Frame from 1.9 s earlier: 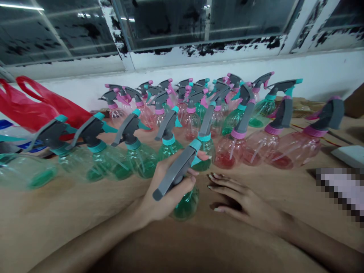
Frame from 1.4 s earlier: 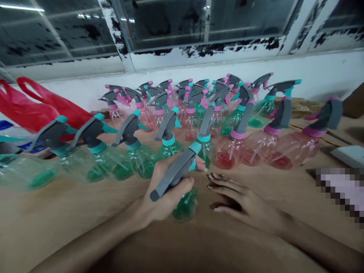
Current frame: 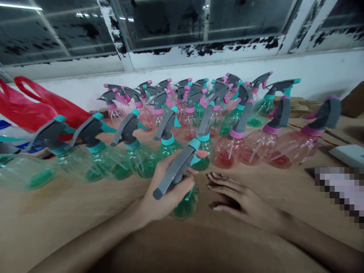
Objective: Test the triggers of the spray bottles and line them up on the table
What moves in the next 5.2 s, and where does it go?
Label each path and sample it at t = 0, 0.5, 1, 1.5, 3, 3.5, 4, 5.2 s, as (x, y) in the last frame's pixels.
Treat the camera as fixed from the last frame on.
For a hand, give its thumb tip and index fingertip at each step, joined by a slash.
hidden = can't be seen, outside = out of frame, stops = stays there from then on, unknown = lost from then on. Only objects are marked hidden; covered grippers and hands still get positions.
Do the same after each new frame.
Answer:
green spray bottle with grey and teal trigger: (182, 185) (182, 185) (182, 185) (181, 185) (181, 187) (181, 185) (180, 189) (179, 198)
left hand: (191, 178)/(203, 154) (191, 179)/(202, 158) (190, 178)/(203, 155) (188, 175)/(198, 171) (200, 174)/(204, 148) (197, 172)/(194, 154) (192, 177)/(199, 155) (191, 184)/(199, 166)

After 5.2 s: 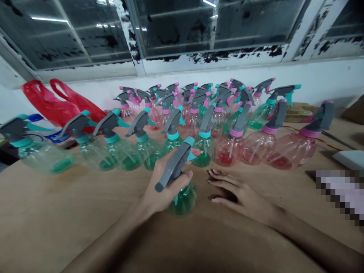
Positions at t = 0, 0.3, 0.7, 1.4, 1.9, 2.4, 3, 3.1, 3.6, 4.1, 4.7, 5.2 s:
green spray bottle with grey and teal trigger: (180, 181) (180, 182) (180, 182) (180, 182) (180, 182) (180, 182) (184, 184) (184, 184) (184, 185) (185, 184) (181, 184) (65, 191)
left hand: (191, 171)/(199, 156) (192, 170)/(200, 149) (193, 170)/(201, 149) (192, 170)/(200, 152) (192, 170)/(203, 152) (194, 170)/(201, 151) (198, 173)/(209, 153) (198, 173)/(209, 155) (195, 176)/(200, 171) (206, 183)/(200, 148) (190, 210)/(180, 175) (79, 200)/(70, 184)
right hand: (216, 201)/(208, 183) (216, 201)/(208, 183) (216, 201)/(208, 183) (217, 201)/(208, 183) (216, 201)/(208, 183) (217, 202)/(208, 182) (217, 202)/(209, 180) (217, 202)/(209, 179) (217, 201)/(209, 178) (216, 201)/(209, 179) (210, 197)/(205, 177) (127, 205)/(134, 183)

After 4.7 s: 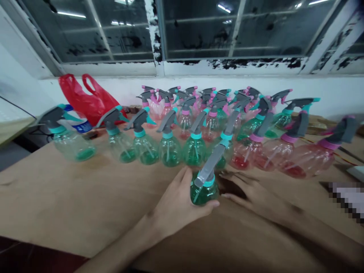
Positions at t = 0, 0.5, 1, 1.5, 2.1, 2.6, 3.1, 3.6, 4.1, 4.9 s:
green spray bottle with grey and teal trigger: (206, 179) (100, 175) (95, 156) (91, 143) (91, 138) stops
green spray bottle with grey and teal trigger: (117, 137) (117, 137) (115, 144) (121, 146) (114, 160) (152, 194) (209, 178) (203, 180) (203, 175) (202, 174)
left hand: (215, 202)/(203, 170) (111, 184)/(101, 169) unknown
right hand: (226, 195)/(221, 176) (160, 192)/(161, 174) (94, 135)/(93, 118) (99, 146)/(107, 134) (84, 161)/(94, 153) (124, 237)/(117, 186) (219, 219)/(217, 176) (208, 224)/(207, 175) (217, 216)/(212, 176) (223, 208)/(214, 184)

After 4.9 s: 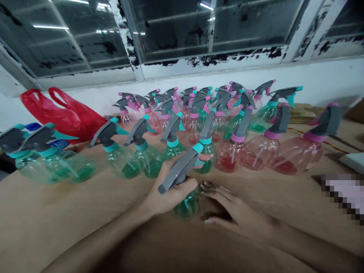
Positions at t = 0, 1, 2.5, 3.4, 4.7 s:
left hand: (190, 179)/(208, 157) (191, 175)/(203, 163) (193, 175)/(204, 157) stops
right hand: (210, 222)/(201, 193) (210, 222)/(201, 195) (212, 211)/(205, 194) stops

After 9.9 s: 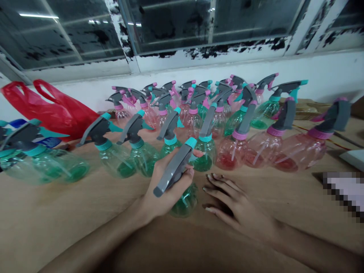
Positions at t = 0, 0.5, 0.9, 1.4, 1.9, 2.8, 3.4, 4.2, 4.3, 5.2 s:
left hand: (192, 171)/(200, 155) (189, 175)/(194, 170) (191, 173)/(199, 166) (193, 170)/(199, 167) (193, 169)/(198, 168) (192, 172)/(201, 161) (192, 174)/(200, 165) (204, 179)/(201, 151) (205, 185)/(199, 148) unknown
right hand: (212, 209)/(205, 191) (212, 209)/(205, 191) (212, 209)/(205, 191) (212, 210)/(205, 191) (212, 209)/(205, 191) (212, 209)/(205, 191) (212, 209)/(205, 191) (212, 209)/(205, 191) (211, 209)/(205, 190) (184, 209)/(185, 189)

